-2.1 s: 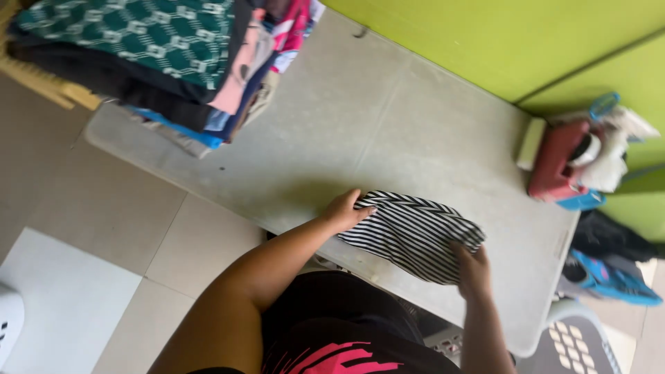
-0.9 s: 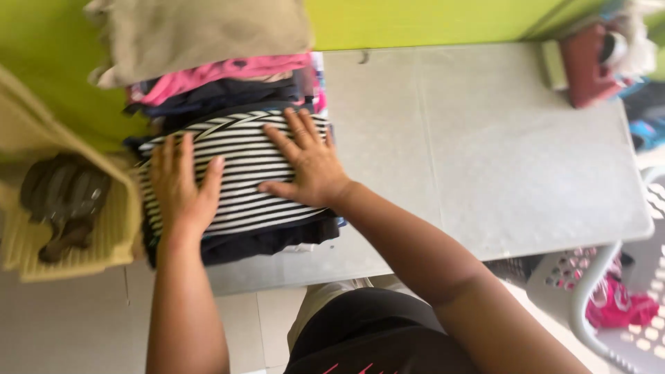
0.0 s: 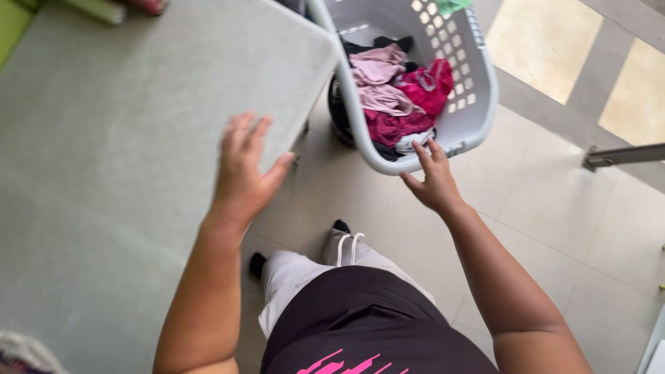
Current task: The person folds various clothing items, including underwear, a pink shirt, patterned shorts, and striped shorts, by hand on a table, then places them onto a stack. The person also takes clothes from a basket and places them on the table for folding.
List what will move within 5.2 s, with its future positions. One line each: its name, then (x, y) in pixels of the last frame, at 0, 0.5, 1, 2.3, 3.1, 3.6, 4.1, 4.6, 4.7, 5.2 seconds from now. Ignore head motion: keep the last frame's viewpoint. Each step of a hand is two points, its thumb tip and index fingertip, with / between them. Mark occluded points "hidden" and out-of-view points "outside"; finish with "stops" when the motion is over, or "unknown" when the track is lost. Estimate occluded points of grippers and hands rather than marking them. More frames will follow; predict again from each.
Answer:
light pink tank top: (378, 79) (378, 79) (409, 132) (431, 41) (180, 138) outside (152, 169) (154, 174) (178, 190) (206, 182)
left hand: (287, 160)/(265, 121) (422, 126)/(420, 110) (406, 131)/(404, 124) (326, 7)/outside outside outside (215, 252)/(199, 251) (210, 275)/(203, 274) (225, 278)/(213, 276) (137, 214)/(140, 217)
right hand: (400, 177)/(412, 142) (445, 133)/(451, 116) (416, 129)/(420, 123) (557, 8)/outside outside outside (287, 168)/(272, 163) (291, 159)/(283, 163) (295, 173)/(287, 173) (202, 118)/(212, 121)

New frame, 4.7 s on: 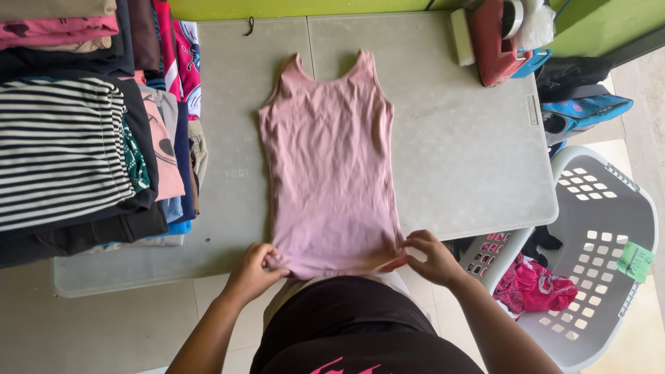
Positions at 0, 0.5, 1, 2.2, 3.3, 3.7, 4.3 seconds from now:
light pink tank top: (330, 171) (328, 177) (335, 172) (333, 53) (338, 152) stops
left hand: (278, 260)/(273, 248) (270, 150)/(266, 152) (264, 109)/(246, 91) (240, 30)/(232, 14) (278, 135)/(262, 121) (288, 143)/(274, 126) (302, 154)/(286, 135)
right hand: (410, 248)/(403, 241) (382, 145)/(383, 152) (421, 118)/(424, 99) (466, 35)/(461, 21) (403, 130)/(405, 119) (382, 135)/(391, 120) (378, 148)/(402, 132)

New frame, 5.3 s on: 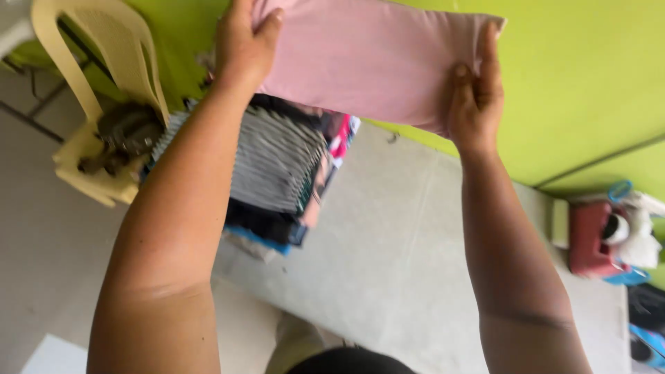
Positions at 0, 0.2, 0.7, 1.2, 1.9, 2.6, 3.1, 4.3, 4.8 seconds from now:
light pink tank top: (369, 60) (297, 3) (280, 32) (273, 18) stops
hot pink long-sleeved jersey: outside outside outside outside outside outside outside (564, 352) (518, 335)
left hand: (279, 13)/outside outside (235, 13)/(228, 20) outside (589, 365)/(580, 353) outside outside unknown
right hand: (464, 73)/(487, 32) (391, 25)/outside (341, 54)/(349, 46) (395, 101)/(431, 98) outside outside outside outside outside

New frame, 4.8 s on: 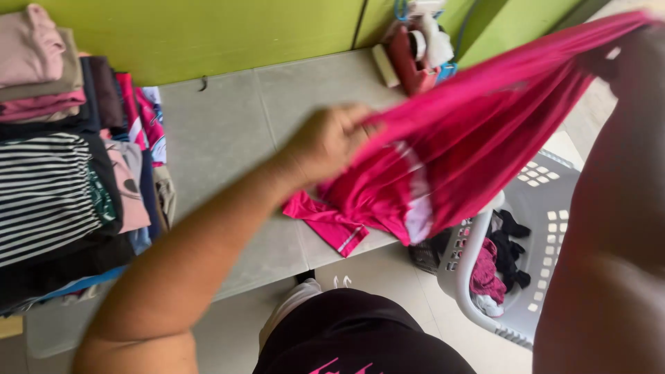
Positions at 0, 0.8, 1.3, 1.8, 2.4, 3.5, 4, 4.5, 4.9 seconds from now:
hot pink long-sleeved jersey: (452, 151) (304, 160) (295, 156) (292, 151) (320, 179) (331, 206) (326, 145) (321, 73) (315, 159)
left hand: (372, 127)/(378, 119) (244, 258)/(251, 263) (177, 231)/(183, 212) (159, 198)/(162, 188) (264, 302)/(244, 303) (191, 192)/(185, 199) unknown
right hand: (579, 63)/(586, 55) (266, 216)/(238, 181) (349, 177)/(369, 155) (417, 116)/(412, 120) (445, 168)/(454, 152) (466, 96)/(468, 98) unknown

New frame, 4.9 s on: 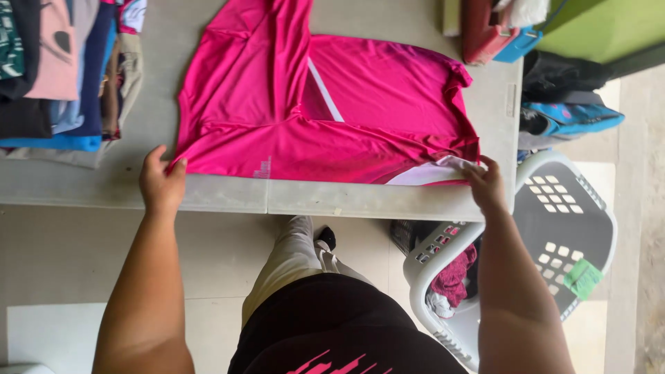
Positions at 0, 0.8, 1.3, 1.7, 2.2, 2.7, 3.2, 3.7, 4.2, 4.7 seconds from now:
hot pink long-sleeved jersey: (327, 114) (315, 130) (317, 124) (322, 129) (326, 127) (313, 131) (293, 136) (299, 133) (305, 140) (306, 138)
left hand: (184, 158)/(163, 146) (297, 141)/(298, 133) (296, 143)/(296, 133) (297, 140)/(296, 137) (264, 155)/(244, 135) (244, 151)/(212, 128) (217, 122)/(210, 109) (220, 120)/(211, 108) (203, 131)/(198, 124) (206, 166)/(209, 164)
right hand: (467, 168)/(480, 154) (441, 130)/(440, 119) (464, 104)/(471, 86) (465, 148)/(468, 145) (355, 167)/(375, 135) (439, 151)/(455, 135) (296, 18)/(280, 3) (366, 24)/(372, 14) (467, 138)/(466, 134) (469, 160)/(465, 154)

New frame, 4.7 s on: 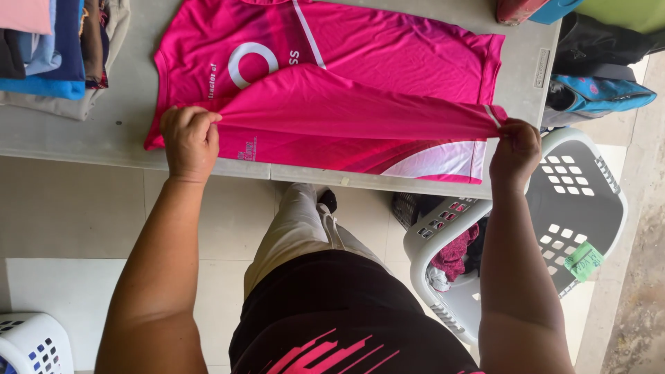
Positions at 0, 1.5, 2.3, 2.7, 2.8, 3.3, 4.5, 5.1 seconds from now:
hot pink long-sleeved jersey: (327, 99) (327, 99) (318, 123) (305, 138) (302, 139) (293, 126) (315, 123) (320, 125)
left hand: (214, 123)/(218, 121) outside (200, 125)/(190, 109) (203, 117)/(188, 100) (207, 120)/(196, 103) (194, 131)/(188, 119) (201, 92)/(199, 88) (366, 134)/(367, 118)
right hand: (503, 138)/(500, 131) (473, 45)/(469, 29) (474, 155)/(472, 146) (321, 104)/(307, 92) (267, 108)/(240, 89) (346, 1)/outside (467, 128)/(472, 124) (459, 125)/(488, 132)

